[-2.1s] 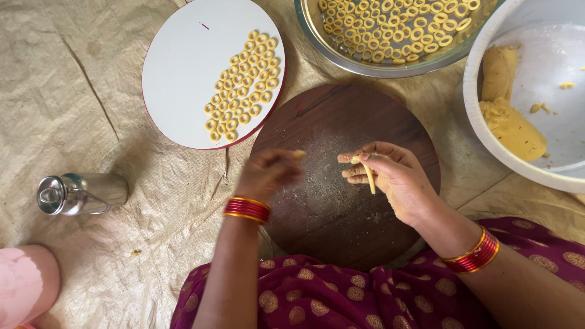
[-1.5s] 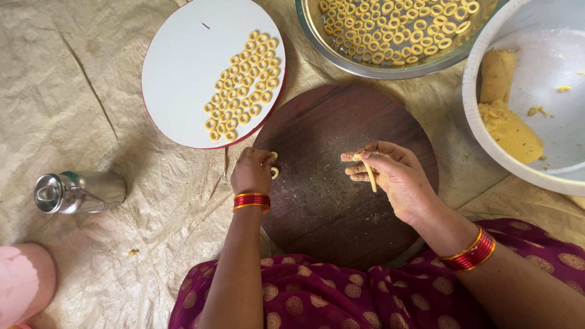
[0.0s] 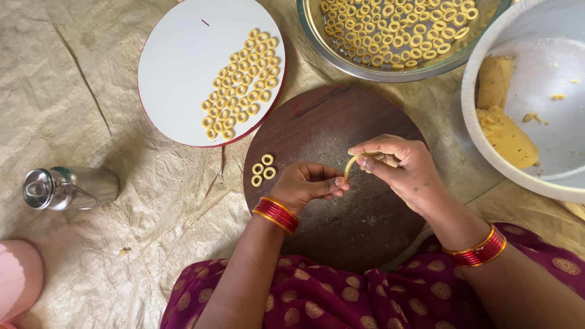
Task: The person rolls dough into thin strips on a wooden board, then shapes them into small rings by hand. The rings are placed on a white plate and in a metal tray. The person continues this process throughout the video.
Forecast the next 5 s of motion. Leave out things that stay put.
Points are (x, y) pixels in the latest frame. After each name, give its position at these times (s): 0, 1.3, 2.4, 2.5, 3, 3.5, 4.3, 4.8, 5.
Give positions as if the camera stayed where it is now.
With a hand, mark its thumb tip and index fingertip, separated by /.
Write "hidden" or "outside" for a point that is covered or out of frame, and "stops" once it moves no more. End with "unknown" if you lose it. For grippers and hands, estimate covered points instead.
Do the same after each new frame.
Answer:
small dough ring: hidden (338, 156) (343, 161) (342, 163) (341, 167) (340, 171) (259, 157) stops
left hand: (339, 183)/(343, 177) (338, 166)/(338, 154) (338, 171)/(343, 165) (338, 172)/(344, 165) (331, 165)/(337, 168) (335, 169)/(339, 171) (260, 158)/(256, 158) (253, 157)/(253, 157) (255, 160)/(253, 159)
right hand: (361, 162)/(354, 152) (352, 173)/(354, 148) (361, 159)/(351, 154) stops

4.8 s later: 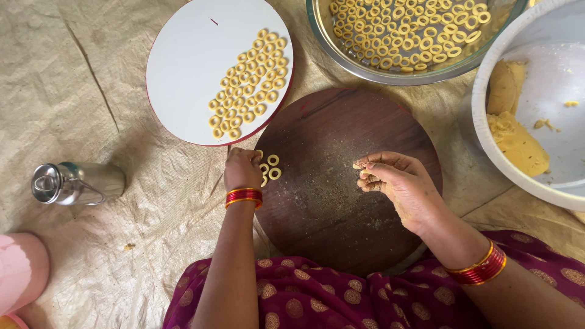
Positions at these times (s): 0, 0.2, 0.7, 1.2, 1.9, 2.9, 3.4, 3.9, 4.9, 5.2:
thin dough strip: (363, 173) (363, 172) (358, 173) (354, 175) (353, 179) (338, 167) (347, 180) (361, 184) hidden hidden
left hand: (258, 157)/(258, 156) (260, 160)/(258, 159) (261, 158)/(258, 155) (341, 179)/(345, 175) (345, 183)/(342, 182) (333, 170)/(330, 169) (343, 165)/(342, 174) (358, 185)/(357, 176) (336, 193)/(340, 166) (350, 203)/(357, 170)
right hand: (369, 164)/(362, 165) (368, 165)/(361, 166) (371, 166)/(361, 160) (361, 183)/(358, 172) (361, 183)/(358, 174) (508, 96)/(500, 92) (512, 97)/(510, 91) (367, 183)/(361, 168) (357, 212)/(361, 150) (421, 176)/(401, 123)

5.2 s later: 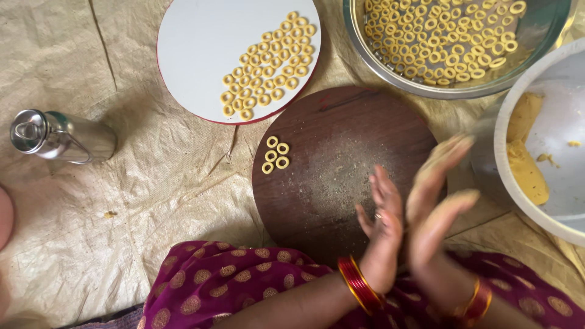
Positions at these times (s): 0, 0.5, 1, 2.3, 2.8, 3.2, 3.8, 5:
thin dough strip: hidden hidden hidden hidden hidden hidden (400, 216) (376, 205)
left hand: (358, 206)/(372, 175) (346, 201)/(357, 169) (342, 192)/(351, 158) (357, 177)/(362, 147) (349, 172)/(356, 150) (366, 177)/(375, 154) (332, 165)/(426, 166) (311, 150)/(404, 143)
right hand: (474, 193)/(444, 135) (459, 210)/(433, 143) (437, 201)/(375, 156) (428, 217)/(417, 150) (411, 221)/(406, 158) (417, 230)/(410, 161) (514, 155)/(474, 106) (477, 195)/(440, 139)

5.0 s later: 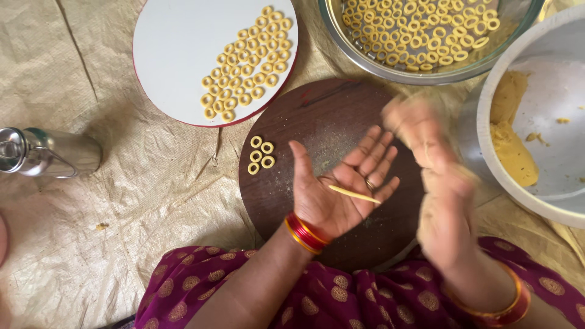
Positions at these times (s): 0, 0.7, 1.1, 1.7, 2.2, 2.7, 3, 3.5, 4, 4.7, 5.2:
thin dough strip: (355, 195) (361, 160) (378, 159) (374, 153) (366, 154) (371, 160) (375, 161) (400, 146) (384, 152) (378, 157) (385, 153)
small dough ring: hidden hidden hidden hidden (358, 144) (363, 145) (368, 147) (361, 151) (361, 162) (361, 167) (285, 126)
left hand: (285, 143)/(381, 129) (346, 142)/(366, 156) (365, 173)/(367, 172) (360, 169)/(368, 164) (354, 161)/(357, 147) (358, 162)/(359, 146) (364, 167)/(363, 149) (361, 158)/(365, 150) (357, 166)/(364, 164) (353, 164)/(361, 166) (286, 134)/(282, 135)
right hand: (442, 178)/(408, 122) (376, 165)/(375, 155) (392, 155)/(391, 143) (390, 155)/(387, 141) (372, 167)/(376, 156) (376, 167)/(392, 134) (380, 166)/(396, 129) (405, 148)/(434, 114) (395, 154)/(403, 125) (389, 158)/(396, 130) (392, 156)/(395, 137)

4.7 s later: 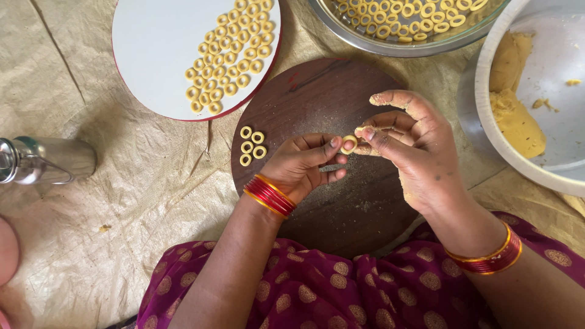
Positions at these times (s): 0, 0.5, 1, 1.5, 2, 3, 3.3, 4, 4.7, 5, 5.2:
thin dough strip: (359, 132) (367, 127) (366, 129) (369, 127) (371, 124) hidden hidden hidden hidden hidden hidden
small dough ring: (348, 144) (269, 109) (253, 118) (254, 123) stops
thick log of yellow dough: (510, 61) (510, 61) (510, 61) (510, 61) (510, 61) (510, 61) (510, 61) (502, 67) (534, 45) (444, 56) (333, 152)
left hand: (335, 141)/(345, 143) (267, 117)/(265, 118) (252, 127)/(252, 122) (252, 128)/(255, 125) (246, 123)/(249, 114) (265, 126)/(264, 113) (269, 128)/(266, 114) (277, 129)/(272, 114) (288, 132)/(279, 113) (316, 112)/(315, 99) (315, 130)/(349, 131)
right hand: (370, 131)/(376, 101) (374, 129)/(376, 108) (376, 129)/(377, 111) (378, 127)/(379, 109) (381, 119)/(378, 108) (497, 119)/(497, 90) (498, 124)/(487, 98) (480, 90)/(517, 74) (515, 69)/(551, 41) (448, 82)/(454, 49) (340, 158)/(331, 141)

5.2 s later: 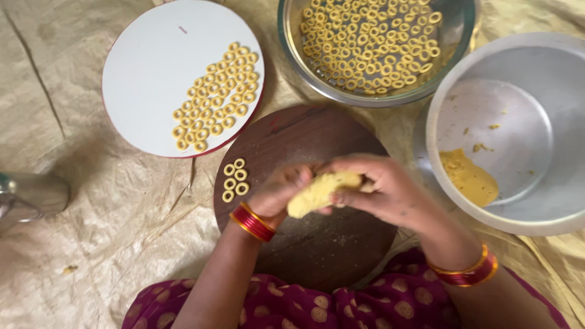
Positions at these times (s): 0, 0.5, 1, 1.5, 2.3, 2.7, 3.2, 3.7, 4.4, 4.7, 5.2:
thick log of yellow dough: (324, 192) (321, 193) (327, 183) (327, 182) (280, 160) (409, 131) (442, 136) (442, 136) hidden hidden hidden
small lump of yellow dough: hidden hidden hidden (354, 173) (317, 181) (320, 181) (320, 181) hidden hidden hidden (280, 143)
left hand: (307, 172)/(333, 172) (310, 165)/(342, 189) (330, 177)/(345, 189) (330, 200)/(325, 172) (295, 150)/(282, 155) (316, 168)/(289, 142) (307, 213)/(294, 207) (262, 195)/(258, 197) (280, 181)/(275, 157) (279, 181)/(276, 157) (280, 187)/(277, 154)
right hand: (329, 196)/(320, 181) (349, 186)/(328, 165) (359, 176)/(348, 138) (353, 175)/(347, 162) (323, 188)/(314, 168) (395, 130)/(394, 119) (461, 124)/(477, 113) (273, 174)/(283, 137) (281, 150)/(285, 119) (279, 169)/(282, 133) (258, 97)/(268, 63)

